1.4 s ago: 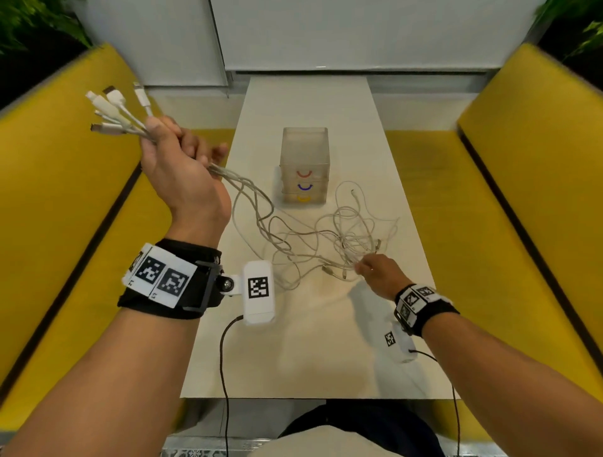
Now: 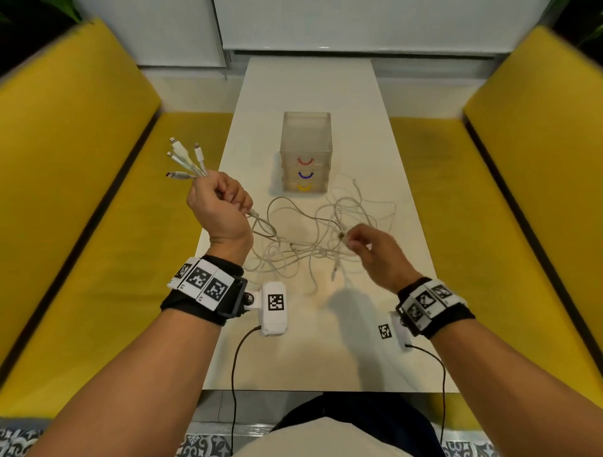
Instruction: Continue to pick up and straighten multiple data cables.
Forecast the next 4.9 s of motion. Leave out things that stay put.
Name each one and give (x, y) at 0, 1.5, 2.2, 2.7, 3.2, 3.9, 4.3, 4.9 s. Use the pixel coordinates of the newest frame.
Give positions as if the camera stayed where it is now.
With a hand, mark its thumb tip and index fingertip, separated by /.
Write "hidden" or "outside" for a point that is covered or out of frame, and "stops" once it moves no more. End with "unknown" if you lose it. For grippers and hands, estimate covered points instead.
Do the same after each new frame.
bunch of white data cables: (278, 237) (294, 228) (269, 219) (268, 219) (263, 217) (269, 223) stops
left hand: (224, 182)/(224, 194) (279, 146)/(287, 159) (206, 117)/(227, 141) (166, 113)/(199, 137) (130, 102)/(169, 127) (137, 98)/(167, 138) (144, 97)/(175, 139) (161, 104)/(190, 146)
right hand: (350, 243)/(347, 246) (288, 156)/(293, 163) (320, 226)/(321, 235) (349, 209)/(350, 220) (356, 247)/(359, 251) (367, 284)/(368, 274) (379, 273)/(378, 251) (368, 254)/(370, 258)

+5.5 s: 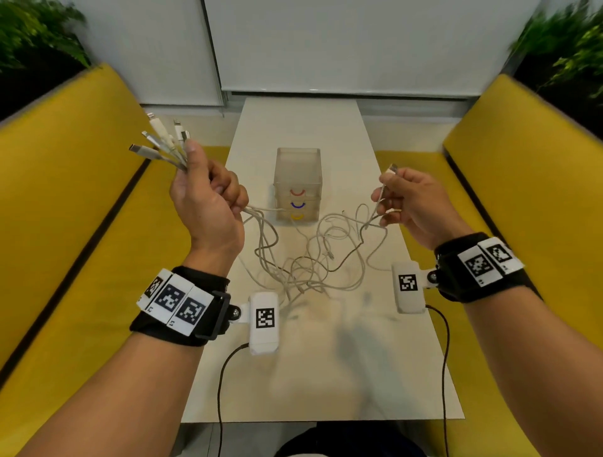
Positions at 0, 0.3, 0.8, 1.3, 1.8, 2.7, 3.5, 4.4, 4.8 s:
bunch of white data cables: (278, 259) (275, 258) (265, 254) (266, 259) (290, 258) (254, 241) (253, 246) (243, 250) (241, 248)
left hand: (192, 142)/(215, 181) (180, 136)/(204, 175) (136, 133)/(163, 171) (163, 139)/(183, 179) (290, 171)/(296, 184) (155, 112)/(191, 141) (138, 106)/(177, 139) (104, 113)/(146, 147) (98, 112)/(144, 147)
right hand: (383, 176)/(383, 182) (413, 131)/(403, 135) (428, 178)/(417, 177) (404, 168)/(396, 179) (294, 192)/(295, 191) (351, 246)/(352, 253) (432, 169)/(409, 188) (400, 213)/(401, 220) (404, 185)/(394, 222)

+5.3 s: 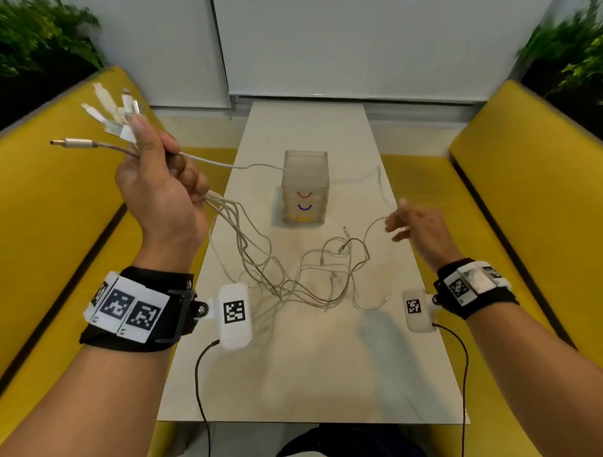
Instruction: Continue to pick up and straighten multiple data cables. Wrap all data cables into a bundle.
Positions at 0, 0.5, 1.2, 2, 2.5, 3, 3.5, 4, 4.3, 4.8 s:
bunch of white data cables: (253, 254) (255, 256) (303, 256) (307, 266) (310, 278) (323, 266) (317, 275) (314, 276) (311, 257) (313, 261)
left hand: (138, 121)/(177, 155) (137, 122)/(173, 157) (282, 180)/(299, 212) (297, 190)/(293, 228) (300, 210)/(296, 243) (331, 223)/(330, 238) (316, 222)/(326, 230) (321, 227)/(324, 239) (307, 188)/(309, 210) (285, 172)/(274, 208)
right hand: (400, 201)/(390, 226) (379, 294)/(379, 290) (311, 209)/(304, 207) (295, 245)/(297, 248) (295, 261)/(315, 282) (329, 185)/(326, 172) (302, 210)/(296, 174) (310, 210)/(292, 203) (309, 208)/(321, 175) (299, 241)/(322, 262)

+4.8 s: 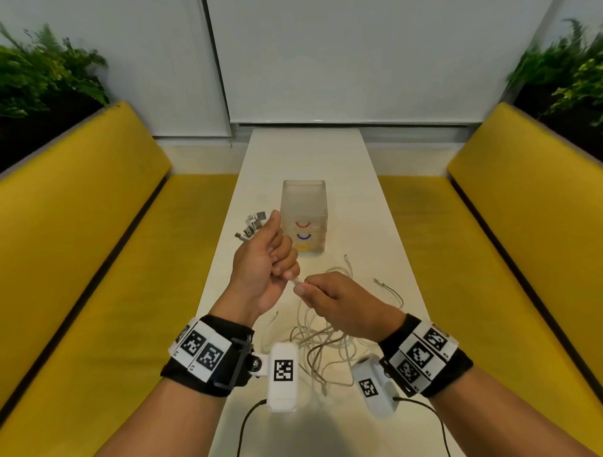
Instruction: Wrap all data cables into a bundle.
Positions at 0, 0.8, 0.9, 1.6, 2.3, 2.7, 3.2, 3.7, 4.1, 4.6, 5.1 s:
bunch of white data cables: (309, 306) (301, 283) (302, 278) (324, 300) (324, 302) (326, 289) (318, 277) (303, 266) (295, 283) (300, 291) (299, 308)
left hand: (279, 215)/(268, 253) (237, 213)/(230, 247) (245, 213)/(240, 247) (308, 241)/(320, 266) (301, 250)/(303, 291) (292, 245)/(285, 280) (274, 239)/(267, 271) (275, 230)/(277, 263) (301, 249)/(295, 264) (300, 258)/(309, 263) (267, 233)/(276, 256)
right hand: (295, 284)/(319, 307) (324, 275)/(329, 293) (323, 266)/(330, 287) (304, 253)/(306, 275) (304, 258)/(316, 288) (314, 254)/(342, 279) (335, 277)/(360, 296) (314, 272)/(320, 290) (296, 298)/(299, 299) (304, 312)/(309, 305) (308, 322)/(336, 341)

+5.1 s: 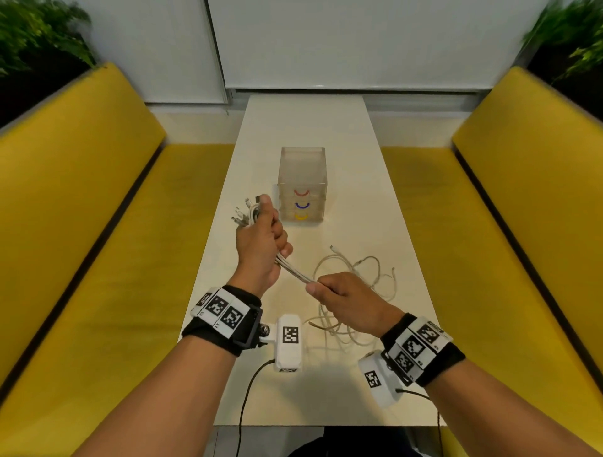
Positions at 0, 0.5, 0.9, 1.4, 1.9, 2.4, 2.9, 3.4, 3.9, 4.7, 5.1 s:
bunch of white data cables: (297, 271) (302, 262) (308, 263) (315, 260) (309, 264) (313, 259) (298, 234) (293, 237) (297, 242) (295, 248) (291, 258)
left hand: (264, 195)/(274, 219) (254, 192)/(269, 218) (287, 202)/(291, 228) (318, 213)/(326, 230) (326, 261)/(325, 263) (320, 256)/(308, 271) (297, 230)/(290, 243) (291, 214)/(288, 235) (281, 198)/(289, 214) (298, 205)/(301, 233) (288, 202)/(286, 232)
right hand: (306, 285)/(333, 303) (333, 261)/(338, 277) (328, 237)/(336, 253) (319, 228)/(323, 246) (313, 243)/(333, 270) (330, 260)/(350, 273) (329, 216)/(329, 239) (319, 219)/(306, 234) (305, 238)/(291, 208) (299, 257)/(309, 241) (305, 291)/(298, 290)

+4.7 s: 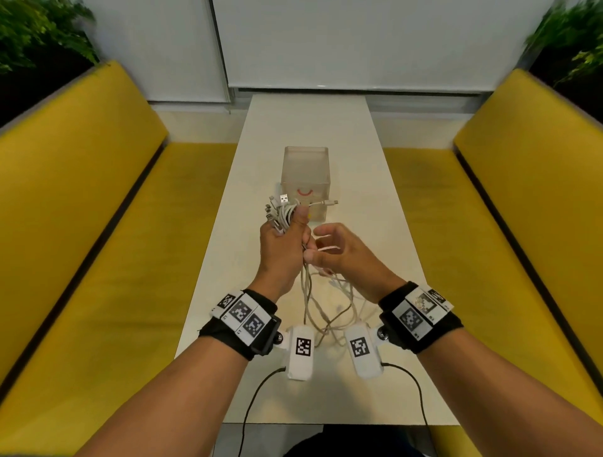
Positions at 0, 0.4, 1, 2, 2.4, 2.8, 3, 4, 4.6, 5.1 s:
bunch of white data cables: (300, 247) (295, 256) (282, 260) (304, 246) (294, 244) (291, 238) (284, 238) (297, 220) (293, 233) (281, 230)
left hand: (304, 204)/(306, 231) (293, 201)/(291, 230) (268, 199)/(267, 225) (320, 229)/(313, 230) (307, 227)/(307, 235) (298, 220)/(295, 233) (291, 219)/(287, 231) (319, 198)/(308, 206) (293, 198)/(302, 224) (280, 191)/(279, 204)
right hand: (303, 255)/(313, 240) (309, 290)/(302, 288) (343, 255)/(346, 272) (317, 219)/(320, 233) (324, 254)/(336, 257) (321, 254)/(346, 264) (331, 256)/(337, 262) (315, 251)/(311, 221) (306, 266)/(317, 234) (335, 267)/(348, 227)

